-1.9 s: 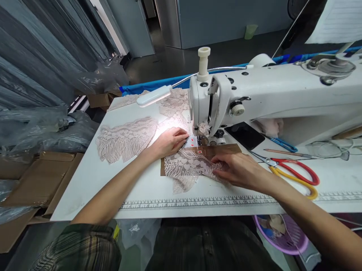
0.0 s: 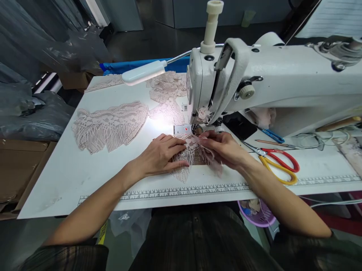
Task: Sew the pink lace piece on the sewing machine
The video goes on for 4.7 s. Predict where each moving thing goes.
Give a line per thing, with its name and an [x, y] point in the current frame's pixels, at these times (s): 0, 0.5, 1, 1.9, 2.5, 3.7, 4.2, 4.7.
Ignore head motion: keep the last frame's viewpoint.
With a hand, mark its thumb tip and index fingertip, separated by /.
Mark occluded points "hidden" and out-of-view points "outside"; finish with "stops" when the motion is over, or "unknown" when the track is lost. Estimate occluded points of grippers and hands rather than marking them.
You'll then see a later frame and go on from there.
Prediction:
pink lace piece: [192, 154] [181, 156] [182, 154] [181, 155] [181, 156] [180, 156] [182, 159] [184, 155]
left hand: [188, 166]/[187, 149] [180, 150]/[175, 136] [182, 151]/[175, 136] [180, 154]/[173, 136] [181, 153]/[173, 134] [178, 140]/[174, 134] [187, 152]/[189, 141] [188, 147]/[192, 137]
right hand: [197, 141]/[199, 140] [202, 146]/[195, 143] [200, 148]/[191, 139] [204, 146]/[193, 140] [199, 151]/[189, 143] [201, 158]/[188, 154] [200, 158]/[189, 154] [201, 154]/[191, 149]

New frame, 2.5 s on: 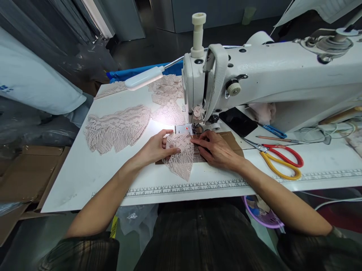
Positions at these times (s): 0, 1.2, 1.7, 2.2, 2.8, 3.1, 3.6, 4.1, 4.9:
pink lace piece: [182, 154] [181, 154] [184, 157] [186, 153] [187, 151] [187, 152] [188, 149] [188, 146] [190, 142]
left hand: [182, 151]/[175, 133] [179, 139]/[175, 133] [188, 150]/[190, 140] [189, 146]/[193, 136] [190, 146]/[194, 136] [191, 146]/[193, 138] [190, 150]/[194, 141] [192, 144]/[194, 135] [191, 139]/[192, 129]
right hand: [200, 149]/[190, 142] [201, 155]/[190, 152] [201, 155]/[190, 152] [201, 152]/[192, 147] [201, 151]/[190, 147] [202, 152]/[190, 147] [201, 150]/[192, 144] [200, 145]/[192, 139] [207, 136]/[204, 134]

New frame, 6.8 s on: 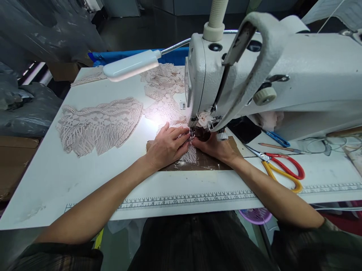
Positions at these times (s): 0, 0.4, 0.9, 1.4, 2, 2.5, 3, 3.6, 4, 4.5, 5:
pink lace piece: [188, 145] [189, 145] [189, 144] [182, 140] [180, 139] [180, 138] [180, 138] [180, 139] [179, 136] [176, 131] [176, 126]
left hand: [189, 143]/[191, 138] [188, 143]/[192, 138] [189, 145]/[191, 138] [187, 164]/[186, 161] [191, 160]/[189, 155] [189, 159]/[191, 160] [186, 161]/[189, 160] [185, 159]/[187, 163] [183, 169]/[186, 168] [185, 167]/[188, 162] [187, 161]/[192, 153]
right hand: [193, 141]/[197, 139] [193, 141]/[195, 135] [202, 134]/[205, 128] [203, 150]/[192, 146] [194, 160]/[195, 157] [203, 149]/[193, 142] [202, 150]/[192, 143] [201, 154]/[189, 149] [200, 155]/[190, 151] [198, 152]/[190, 144] [199, 150]/[191, 142]

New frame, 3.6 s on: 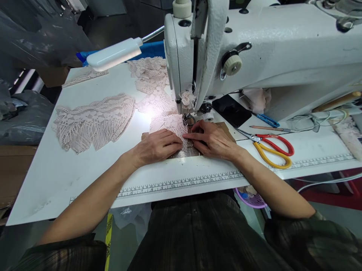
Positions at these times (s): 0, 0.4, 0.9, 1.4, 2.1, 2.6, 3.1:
pink lace piece: [173, 128] [171, 125] [168, 120] [168, 116] [168, 112] [169, 110] [170, 108]
left hand: [179, 146]/[181, 150] [176, 155]/[180, 154] [179, 153]/[182, 149] [181, 148]/[185, 141] [181, 144]/[185, 132] [182, 143]/[182, 129] [181, 141]/[183, 126]
right hand: [194, 141]/[183, 137] [193, 142]/[183, 139] [191, 140]/[184, 133] [192, 138]/[184, 131] [194, 138]/[184, 132] [195, 137]/[186, 129] unknown

